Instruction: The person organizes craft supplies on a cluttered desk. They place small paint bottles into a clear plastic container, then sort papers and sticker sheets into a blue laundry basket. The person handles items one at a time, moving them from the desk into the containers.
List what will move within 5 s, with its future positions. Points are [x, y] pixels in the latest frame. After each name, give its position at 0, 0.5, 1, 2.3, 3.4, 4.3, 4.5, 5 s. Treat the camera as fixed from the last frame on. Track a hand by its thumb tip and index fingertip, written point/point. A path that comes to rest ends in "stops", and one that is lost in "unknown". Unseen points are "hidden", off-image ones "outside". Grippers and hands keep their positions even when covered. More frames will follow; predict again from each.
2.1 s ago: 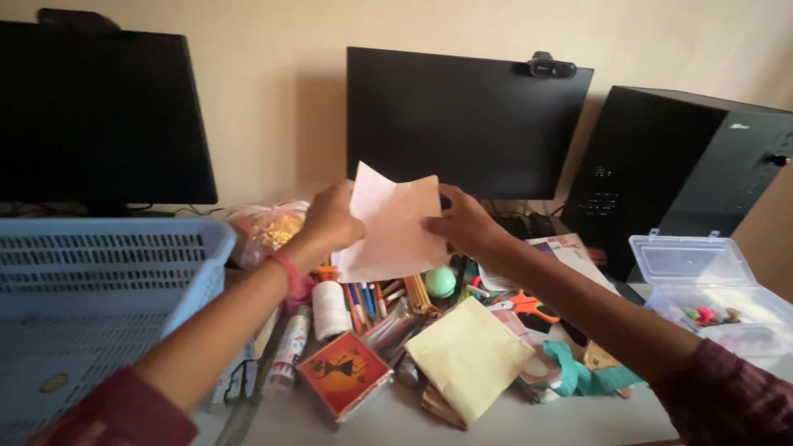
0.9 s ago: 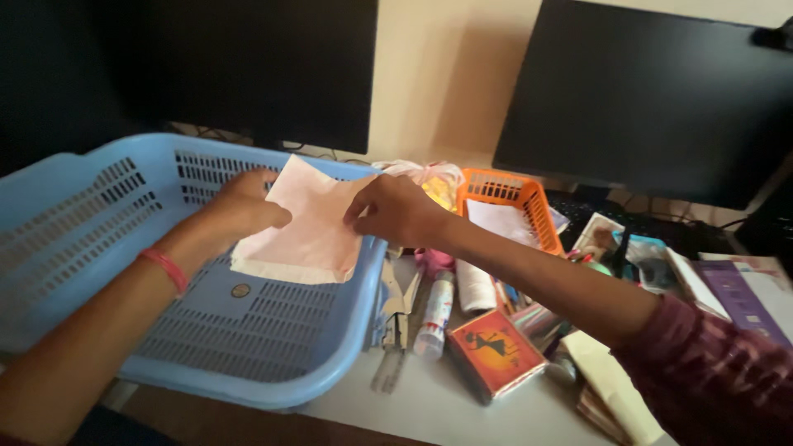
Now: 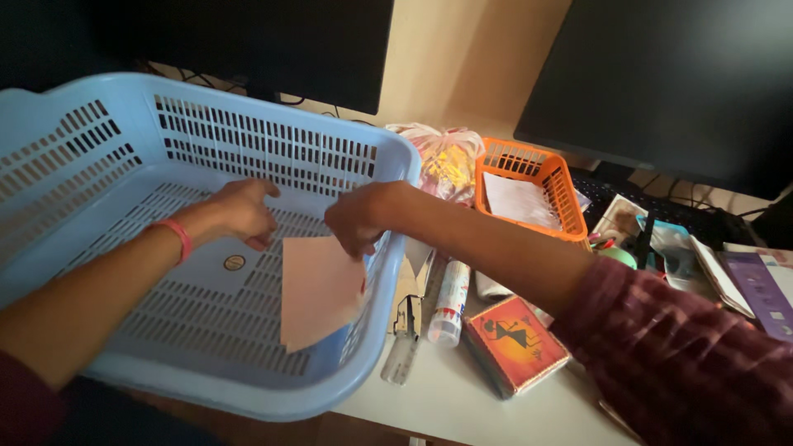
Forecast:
pink paper sheet: [321, 287] [313, 266] [292, 278] [323, 272] [350, 281] stops
left hand: [272, 228]/[275, 196] [293, 256]/[274, 229] [287, 257]/[291, 200] [322, 316]/[339, 246] [331, 194]/[336, 113] [532, 231]/[546, 146] [567, 250]/[581, 168] [607, 312]/[621, 244]
right hand: [367, 256]/[372, 251] [356, 236]/[364, 225] [350, 250]/[343, 239] [304, 223]/[288, 221] [367, 224]/[344, 141] [567, 252]/[571, 173] [600, 266]/[605, 193] [655, 337]/[630, 269]

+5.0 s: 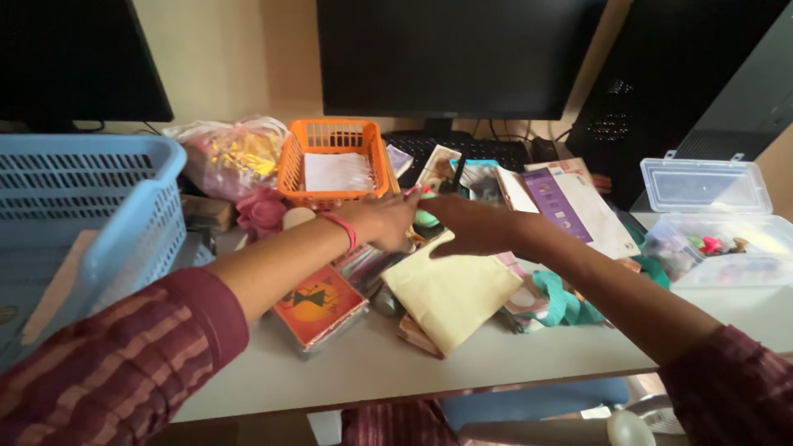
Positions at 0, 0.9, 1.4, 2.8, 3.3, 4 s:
yellow paper sheet: [451, 290] [465, 272] [443, 201] [416, 142] [368, 128] [178, 136]
left hand: [408, 249]/[415, 186] [423, 250]/[419, 226] [423, 182]/[427, 170] [372, 141]/[355, 115] [313, 130]/[299, 100] [85, 89]/[92, 92]
right hand: [434, 259]/[411, 206] [458, 250]/[448, 216] [468, 174]/[471, 157] [463, 151]/[467, 154] [419, 133]/[416, 128] [239, 127]/[232, 120]

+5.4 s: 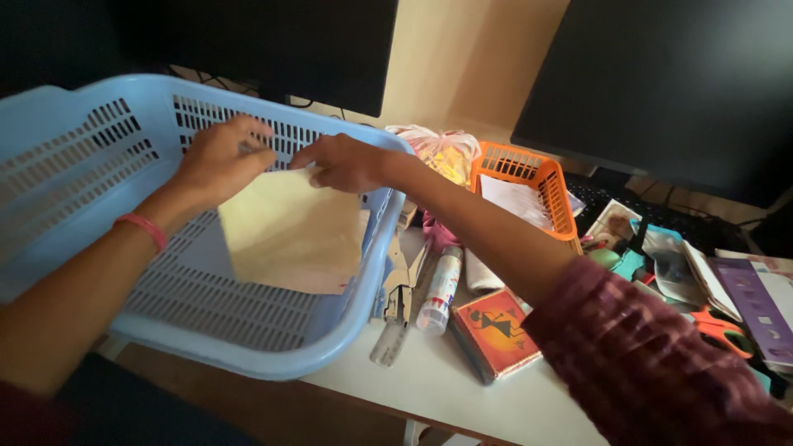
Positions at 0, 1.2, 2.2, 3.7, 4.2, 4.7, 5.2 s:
yellow paper sheet: [292, 230] [275, 288] [277, 306] [284, 286] stops
left hand: [269, 159]/[262, 138] [262, 253]/[244, 263] [279, 287]/[290, 256] [379, 199]/[383, 142] [512, 226]/[517, 187] [592, 294]/[597, 267] [626, 281]/[665, 267]
right hand: [317, 183]/[294, 167] [318, 226]/[288, 198] [331, 257]/[310, 247] [396, 209]/[397, 139] [567, 229]/[547, 186] [655, 280]/[630, 262] [697, 282]/[670, 268]

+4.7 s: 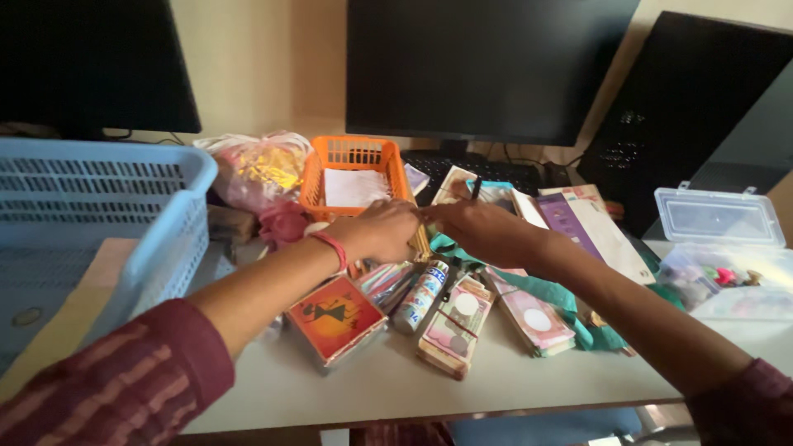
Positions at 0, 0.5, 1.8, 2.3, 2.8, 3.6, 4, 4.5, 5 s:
purple folding paint shade card: [585, 232] [585, 232] [563, 220] [560, 202] [555, 162] [520, 143] [513, 157] [514, 147] [506, 147]
left hand: [412, 252]/[417, 226] [444, 232]/[475, 213] [470, 249]/[479, 236] [483, 237]/[482, 218] [522, 184]/[511, 179] [542, 120]/[503, 118] [515, 132]/[496, 81] [525, 125]/[525, 46] [449, 111]/[429, 53]
right hand: [436, 226]/[421, 215] [498, 220]/[478, 212] [555, 240]/[561, 220] [566, 206]/[573, 188] [564, 158]/[559, 148] [533, 151]/[524, 135] [572, 153]/[562, 145] [547, 191]/[555, 185] [604, 162]/[598, 163]

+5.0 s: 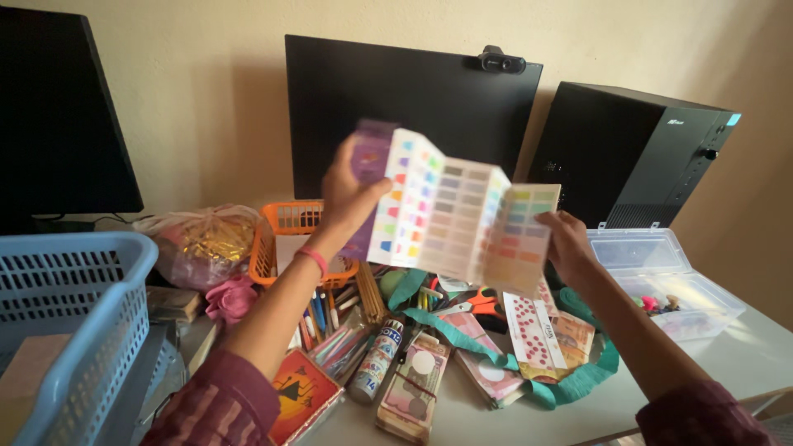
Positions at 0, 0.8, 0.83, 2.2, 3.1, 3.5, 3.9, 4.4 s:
purple folding paint shade card: [449, 211] [450, 270] [450, 272] [450, 233] [469, 207] [446, 218] [425, 223] [409, 213]
left hand: [389, 185]/[367, 137] [424, 240]/[385, 196] [424, 241]/[387, 197] [461, 232]/[438, 212] [444, 219]/[442, 203] [447, 220]/[414, 198] [431, 213]/[402, 200] [437, 213]/[386, 204]
right hand: [538, 217]/[535, 218] [500, 221]/[489, 226] [498, 223]/[485, 230] [492, 218]/[488, 203] [479, 221]/[480, 206] [457, 223]/[458, 209] [440, 239]/[445, 210] [426, 264]/[419, 233]

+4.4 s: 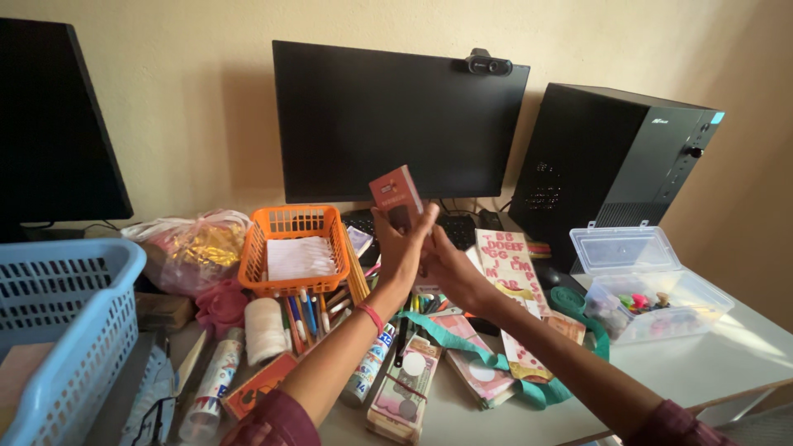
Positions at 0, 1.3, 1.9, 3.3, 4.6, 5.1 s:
purple folding paint shade card: [403, 211] [310, 208] [171, 235] outside outside outside
left hand: [430, 210]/[379, 201] [272, 174]/[268, 153] [103, 218]/[117, 208] outside outside outside
right hand: [420, 261]/[413, 230] [340, 267]/[340, 188] [261, 219]/[267, 190] [85, 337]/[81, 341] [13, 356]/outside outside

